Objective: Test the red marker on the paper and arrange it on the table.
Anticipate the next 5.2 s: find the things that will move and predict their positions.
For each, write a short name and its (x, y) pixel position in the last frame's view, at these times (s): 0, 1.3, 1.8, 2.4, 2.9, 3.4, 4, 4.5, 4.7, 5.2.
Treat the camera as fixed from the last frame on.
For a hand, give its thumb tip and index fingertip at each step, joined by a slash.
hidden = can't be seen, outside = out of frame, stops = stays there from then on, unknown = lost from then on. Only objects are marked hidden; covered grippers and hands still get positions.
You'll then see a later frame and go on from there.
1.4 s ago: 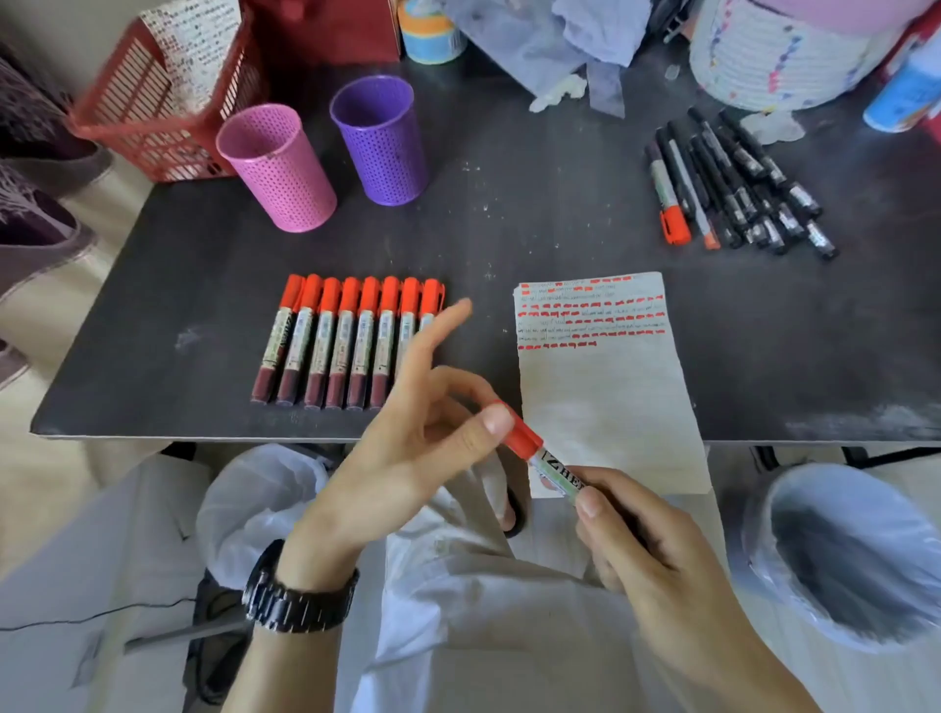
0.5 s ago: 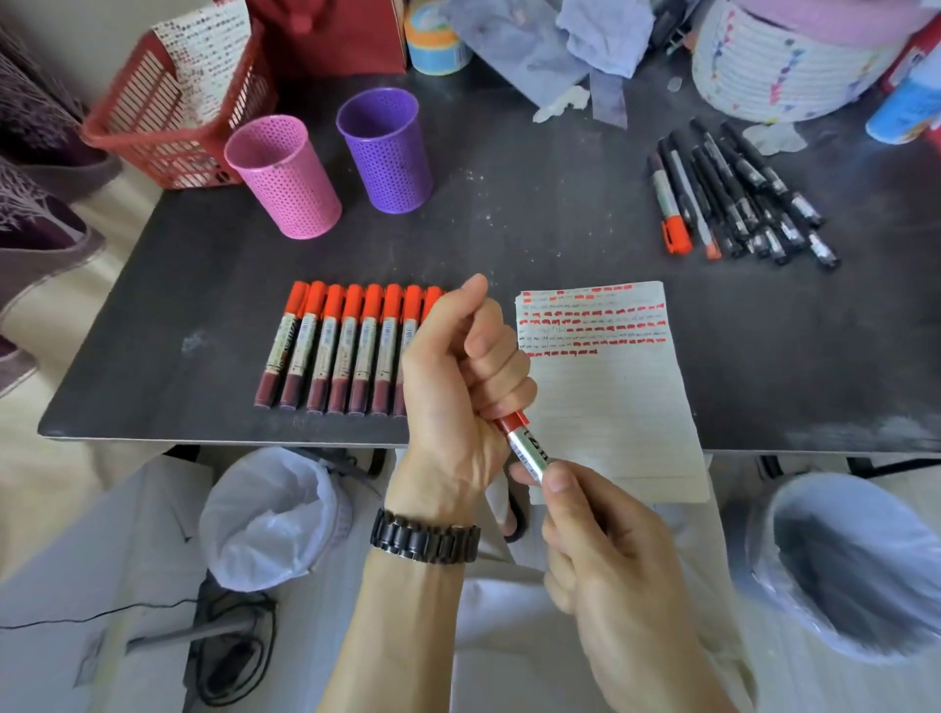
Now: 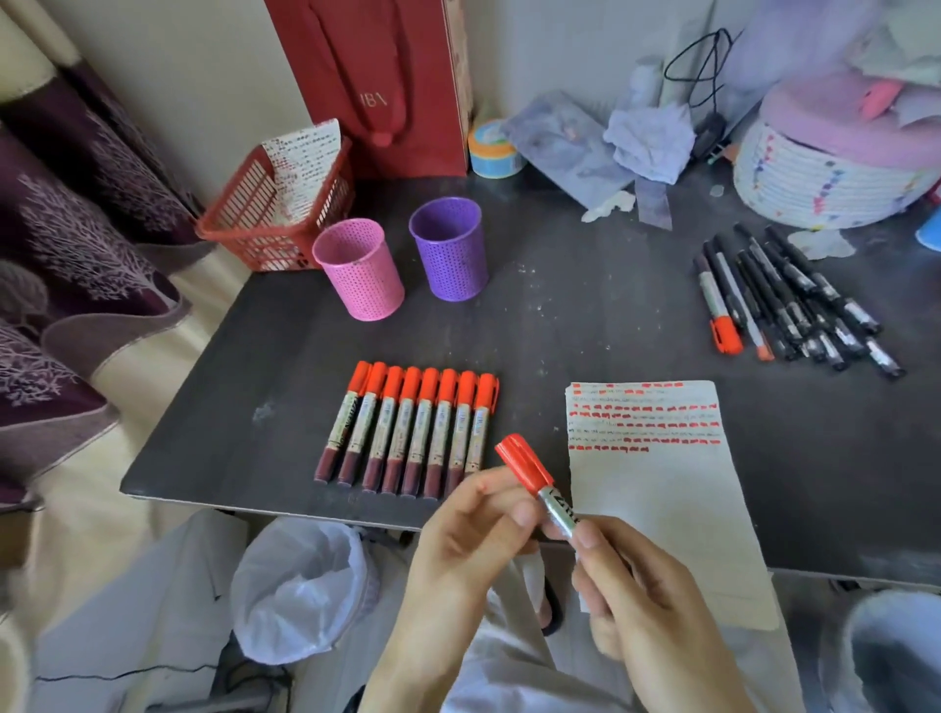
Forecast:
red marker: (560, 512) (332, 406) (333, 402) (327, 419) stops
red marker: (715, 301) (715, 301) (715, 301) (715, 301) (715, 301) (654, 301) (636, 399) (679, 512) (722, 553) (722, 580)
left hand: (530, 502)/(533, 481) (326, 387)/(333, 375) (327, 386)/(334, 374) (434, 384)/(430, 344) (725, 339)/(741, 300) (646, 323)/(640, 314) (571, 413)/(622, 435) (612, 483)/(640, 563) (636, 507)/(619, 579) (657, 539)/(654, 613)
right hand: (562, 513)/(541, 530) (735, 432)/(741, 412) (731, 440)/(741, 413) (730, 441)/(742, 418) (729, 443)/(733, 416) (736, 437)/(733, 414) (785, 415)/(765, 401) (711, 500)/(686, 487) (740, 500)/(746, 561) (774, 477)/(823, 568)

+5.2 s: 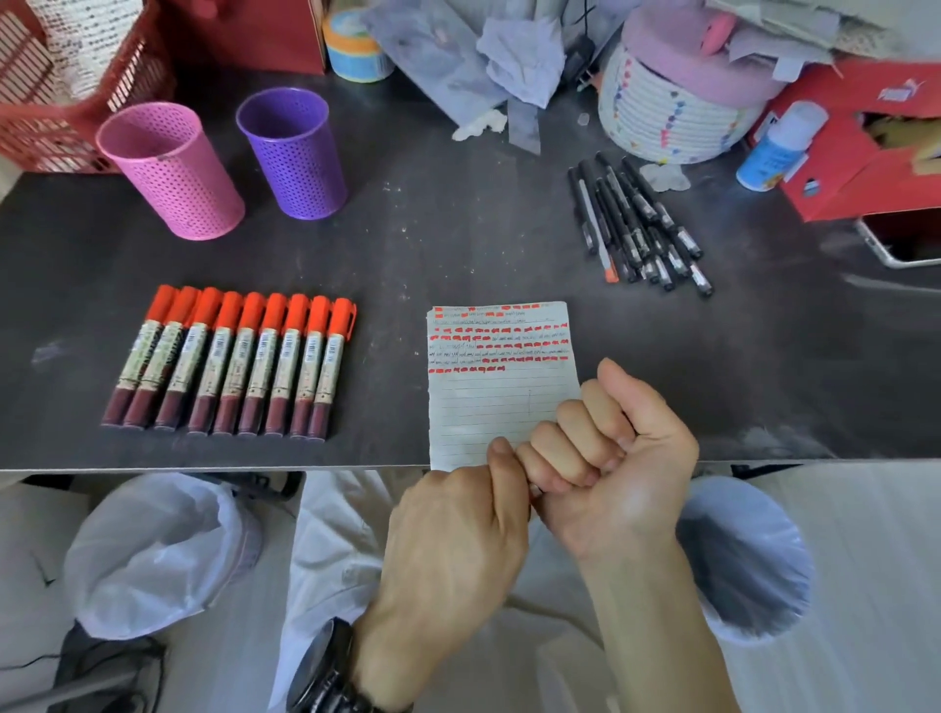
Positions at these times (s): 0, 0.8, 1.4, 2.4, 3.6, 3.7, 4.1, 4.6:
red marker: (551, 475) (639, 346) (593, 334) (577, 344) (587, 339) (590, 340) (611, 326) (589, 399)
lined paper with red marks: (506, 406) (506, 406) (506, 406) (506, 406) (506, 406) (506, 406) (505, 386) (497, 388)
left hand: (497, 446)/(493, 513) (513, 362)/(489, 328) (520, 374)/(480, 320) (526, 380)/(478, 322) (529, 379)/(483, 322) (522, 372)/(483, 316) (429, 315)/(444, 306) (390, 428)/(419, 396)
right hand: (595, 375)/(627, 451) (704, 305)/(619, 321) (541, 314)/(546, 336) (532, 333)/(538, 354) (540, 326)/(548, 345) (539, 316)/(549, 343) (594, 290)/(577, 294) (593, 388)/(588, 393)

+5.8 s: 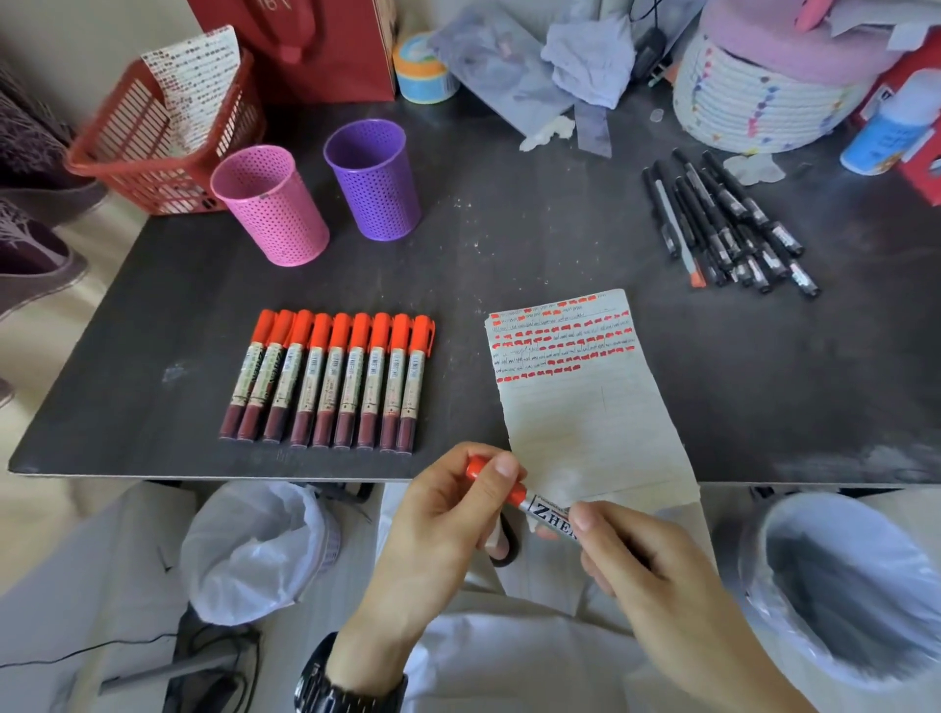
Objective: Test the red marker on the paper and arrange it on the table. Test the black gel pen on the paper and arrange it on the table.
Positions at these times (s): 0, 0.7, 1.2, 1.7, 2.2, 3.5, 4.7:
red marker: (556, 517) (543, 514) (547, 509) (369, 406) (215, 354) (181, 383) (181, 383)
left hand: (515, 452)/(526, 480) (493, 354)/(459, 429) (512, 346)/(488, 402) (369, 352)/(356, 331) (233, 337)/(222, 330) (370, 340)/(341, 281) (557, 364)/(529, 285)
right hand: (583, 504)/(537, 533) (564, 516)/(556, 548) (561, 506)/(519, 560) unknown

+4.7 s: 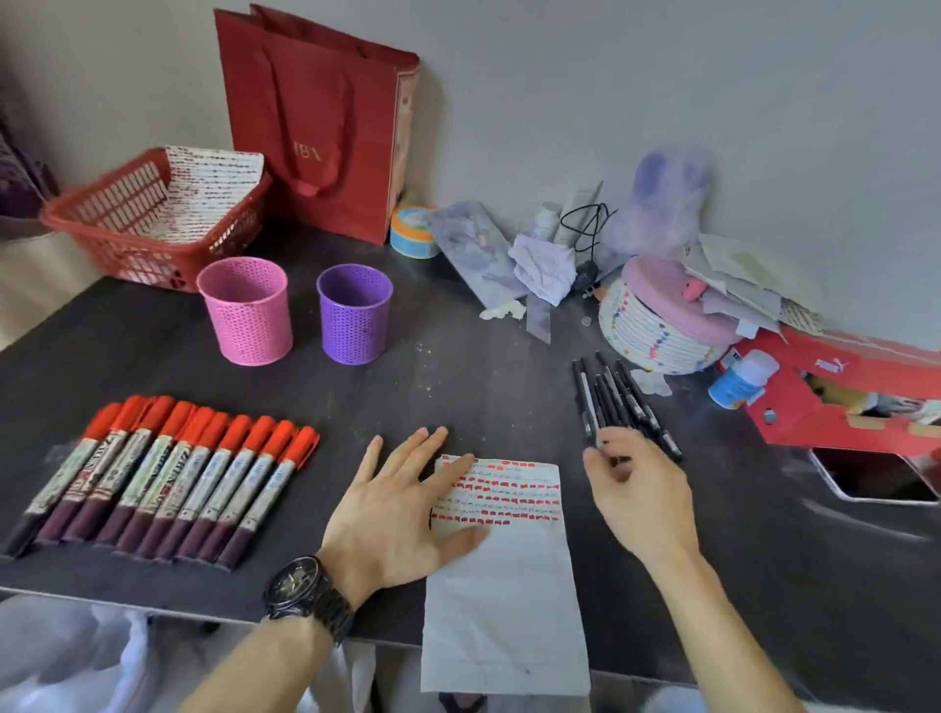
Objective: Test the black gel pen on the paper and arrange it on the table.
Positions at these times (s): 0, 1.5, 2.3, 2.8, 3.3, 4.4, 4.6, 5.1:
black gel pen: (582, 403) (545, 502) (604, 494) (585, 492) (577, 493) (602, 485) (605, 506) (592, 501)
left hand: (485, 524)/(471, 441) (481, 514)/(492, 496) (526, 552)/(495, 480) (522, 547)/(489, 473) (522, 542)/(485, 469) (486, 495)/(495, 482) (492, 500)/(490, 492) (483, 516)/(502, 481)
right hand: (589, 452)/(594, 444) (517, 499)/(497, 493) (559, 468)/(552, 488) (533, 485)/(547, 514) (531, 489)/(543, 514) (579, 456)/(562, 477) (592, 482)/(579, 505) (578, 484)/(564, 513)

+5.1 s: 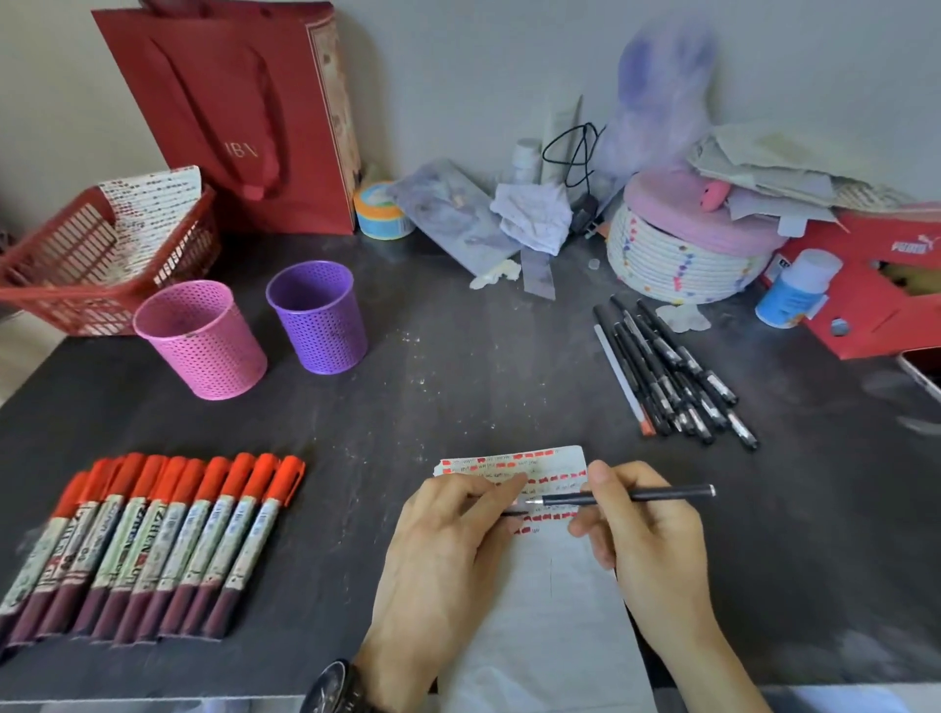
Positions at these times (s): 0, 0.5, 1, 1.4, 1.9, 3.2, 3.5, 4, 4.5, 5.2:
black gel pen: (617, 495) (593, 506) (647, 506) (659, 530) (684, 534) hidden (752, 541) stops
grey pen with red cap: (622, 378) (622, 378) (622, 378) (622, 378) (622, 378) (608, 394) (576, 453) (602, 495) (615, 508) (618, 498)
left hand: (503, 519)/(518, 474) (519, 518)/(531, 506) (514, 514)/(487, 454) (521, 514)/(494, 451) (516, 515)/(496, 458) (536, 535)/(509, 480) (543, 539)/(526, 509) (531, 539)/(536, 507) (524, 529)/(515, 535) (533, 549)/(467, 489)
right hand: (603, 468)/(594, 505) (553, 493)/(545, 499) (628, 513)/(625, 475) (630, 574)/(633, 518) (693, 558)/(667, 518) (600, 417)/(582, 454) (557, 479)/(537, 500) (573, 494)/(564, 507) (573, 496)/(565, 523) (553, 465)/(564, 501)

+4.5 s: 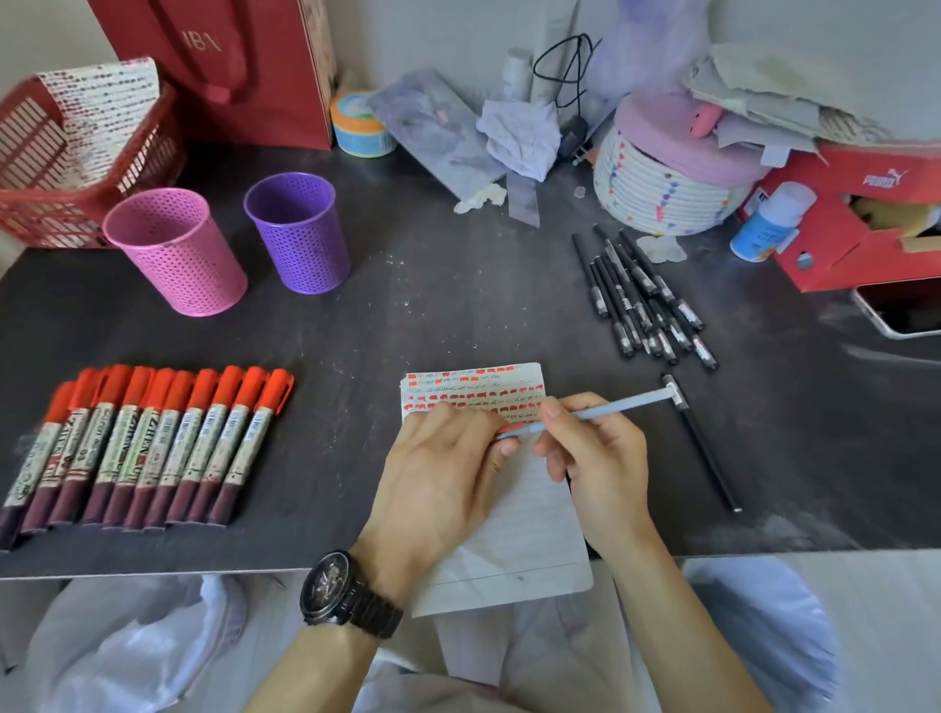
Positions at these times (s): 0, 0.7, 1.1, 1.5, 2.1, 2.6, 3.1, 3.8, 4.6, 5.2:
grey pen with red cap: (585, 413) (588, 406) (586, 407) (586, 408) (589, 407) (616, 403) (595, 404) (556, 404) outside hidden
left hand: (503, 430)/(494, 439) (510, 451)/(450, 400) (509, 448)/(450, 401) (508, 449)/(452, 400) (509, 451)/(453, 398) (460, 406)/(470, 405) (471, 410)/(484, 398) (477, 419)/(484, 413) (748, 457)/(757, 423) (871, 550)/(928, 493)
right hand: (548, 402)/(540, 425) (531, 378)/(539, 409) (530, 389)/(545, 429) (530, 392)/(545, 428) (536, 393)/(552, 427) (592, 392)/(575, 392) (581, 378)/(576, 403) (535, 388)/(529, 401) outside (748, 666)/(738, 665)

